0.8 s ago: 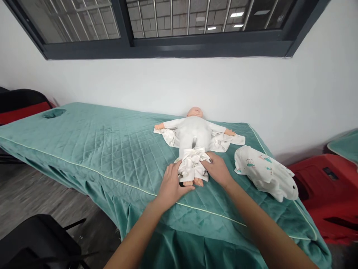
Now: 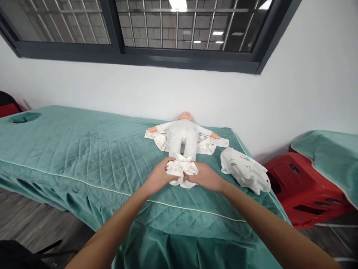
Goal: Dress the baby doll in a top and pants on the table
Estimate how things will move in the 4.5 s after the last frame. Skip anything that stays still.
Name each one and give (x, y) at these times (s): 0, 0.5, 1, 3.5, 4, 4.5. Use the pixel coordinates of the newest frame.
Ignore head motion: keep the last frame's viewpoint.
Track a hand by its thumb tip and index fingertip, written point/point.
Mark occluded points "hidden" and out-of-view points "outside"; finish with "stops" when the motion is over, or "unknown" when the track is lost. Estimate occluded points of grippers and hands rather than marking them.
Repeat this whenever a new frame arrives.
baby doll: (184, 132) (184, 132) (184, 132) (156, 121) (122, 123) (123, 125)
baby pants with green bear print: (182, 170) (188, 184) (183, 163) (144, 172) (144, 172) (141, 166)
left hand: (179, 176)/(177, 161) (158, 173)/(167, 169) (172, 129)/(165, 136) (147, 121)/(153, 132) (114, 124)/(118, 135) (134, 181)/(138, 171)
right hand: (185, 176)/(184, 172) (194, 157)/(197, 172) (189, 119)/(195, 138) unknown

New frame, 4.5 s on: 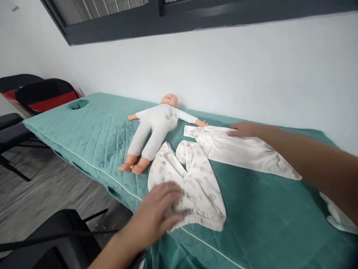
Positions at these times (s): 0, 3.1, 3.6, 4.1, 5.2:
baby pants with green bear print: (187, 191) outside (59, 262) stops
white baby top with teal print: hidden hidden hidden outside (239, 204)
left hand: (178, 210)/(181, 194) outside unknown

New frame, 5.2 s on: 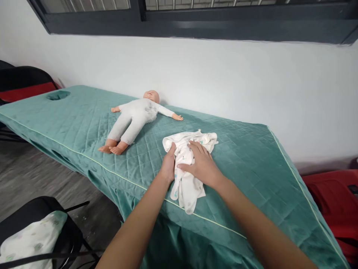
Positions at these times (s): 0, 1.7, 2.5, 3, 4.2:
white baby top with teal print: (187, 164) (200, 162) (200, 170) hidden (237, 163)
white baby pants with teal print: hidden (277, 168) (287, 174) stops
left hand: (177, 142)/(190, 142) (171, 141)/(181, 137) (171, 162)/(175, 149) (226, 126)/(236, 129) (161, 116)/(172, 108)
right hand: (182, 161)/(187, 146) (283, 174)/(298, 166) (201, 148)/(202, 150) (262, 154)/(289, 164) (301, 137)/(283, 138)

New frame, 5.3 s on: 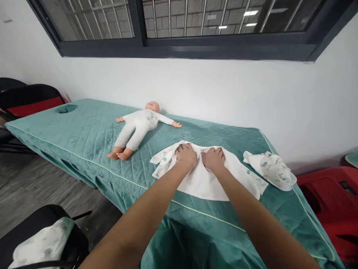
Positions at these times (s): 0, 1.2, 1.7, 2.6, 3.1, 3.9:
white baby top with teal print: (204, 173) (205, 152) (207, 151) (202, 147) (201, 147) (206, 148)
left hand: (194, 151)/(188, 143) (197, 133)/(191, 128) (204, 140)/(203, 136) (192, 156)/(192, 160) (182, 151)/(184, 151) (168, 146)/(170, 145)
right hand: (205, 151)/(215, 149) (208, 137)/(218, 134) (207, 139)/(215, 136) (211, 163)/(212, 168) (212, 157)/(214, 164) (192, 128)/(195, 124)

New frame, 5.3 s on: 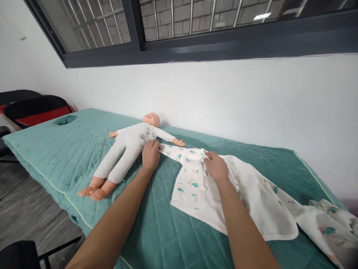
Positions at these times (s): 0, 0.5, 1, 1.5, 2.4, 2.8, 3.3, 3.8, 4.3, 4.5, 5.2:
white baby top with teal print: (229, 191) (231, 193) (231, 192) (230, 192) (230, 194) (228, 193) (224, 192) (221, 188) (217, 191) (216, 190) (214, 188)
left hand: (157, 148)/(161, 149) (174, 159)/(178, 154) (166, 152)/(164, 146) (158, 148)/(160, 144) (196, 209)/(199, 202) (191, 205)/(199, 198) (169, 185)/(172, 180) (173, 189)/(179, 180) (193, 214)/(195, 210) (217, 230)/(213, 231) (230, 219)/(225, 222)
right hand: (208, 159)/(206, 154) (207, 158)/(207, 155) (208, 160)/(209, 156) (208, 159)/(207, 156) (206, 160)/(208, 166) (206, 160)/(210, 166) (194, 151)/(190, 150) (191, 164)/(185, 155) (256, 180)/(250, 169) (277, 187)/(277, 190) (294, 187)/(290, 189)

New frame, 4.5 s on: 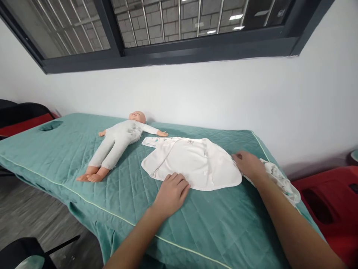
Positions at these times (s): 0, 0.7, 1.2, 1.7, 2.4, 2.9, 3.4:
left hand: (187, 184)/(186, 187) (197, 176)/(195, 181) (210, 152)/(213, 150) (210, 153)/(214, 151) (213, 156)/(215, 154) (210, 156)/(213, 153) (212, 189)/(215, 175)
right hand: (233, 154)/(235, 157) (244, 152)/(244, 155) (246, 148)/(250, 146) (246, 151)/(247, 145) (234, 152)/(234, 150) (225, 157)/(226, 155) (231, 153)/(230, 149)

